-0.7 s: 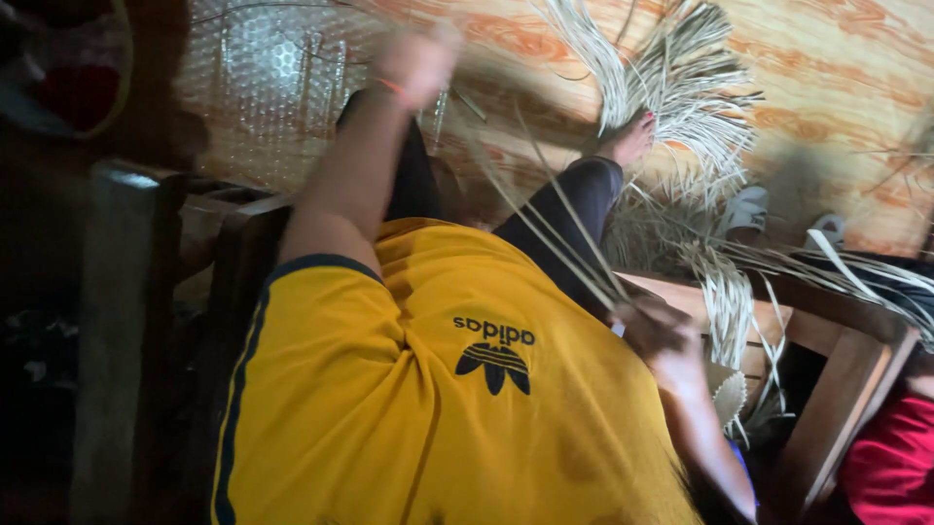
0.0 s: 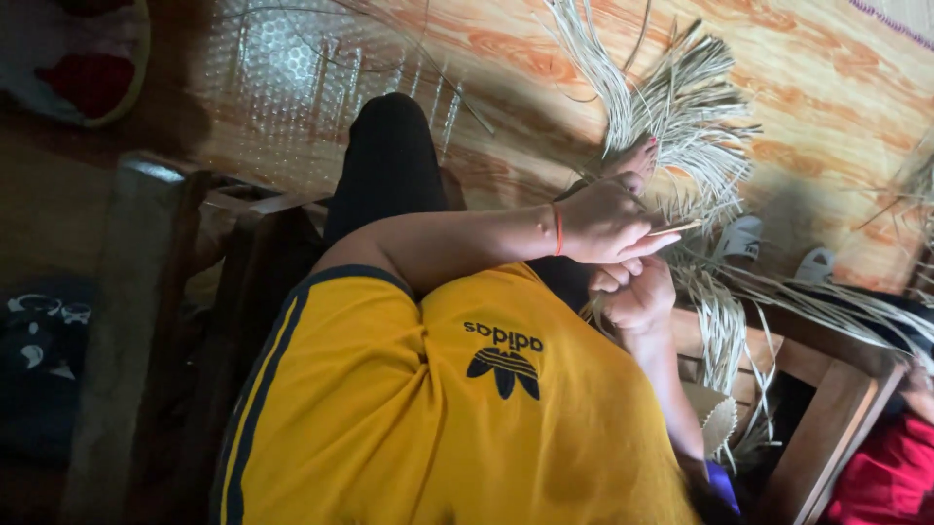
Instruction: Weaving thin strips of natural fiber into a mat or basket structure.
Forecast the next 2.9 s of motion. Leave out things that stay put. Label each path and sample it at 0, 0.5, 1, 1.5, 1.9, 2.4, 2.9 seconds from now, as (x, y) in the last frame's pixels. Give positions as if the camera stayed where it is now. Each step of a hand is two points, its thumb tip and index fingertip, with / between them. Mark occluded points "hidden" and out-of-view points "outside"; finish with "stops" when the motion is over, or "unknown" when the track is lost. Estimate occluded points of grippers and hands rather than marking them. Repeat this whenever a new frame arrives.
thin dried fiber strips: (601, 292) (592, 278) (597, 215) (579, 244) (587, 236) (545, 256) (558, 249)
small flat wooden scraper stick: (668, 229) (655, 199) (638, 147) (525, 79) (438, 9) (636, 219) (585, 183)
left hand: (681, 238)/(647, 239) (663, 207)/(645, 205) (625, 167)/(644, 145) (538, 92)/(516, 111) (451, 51)/(448, 55) (629, 236)/(585, 245) (579, 198)/(559, 205)
right hand: (629, 237)/(637, 245) (626, 228)/(631, 231) (605, 228)/(603, 230) (605, 276)/(594, 288) (626, 297)/(616, 305) (582, 265)/(578, 272) (576, 267)/(566, 277)

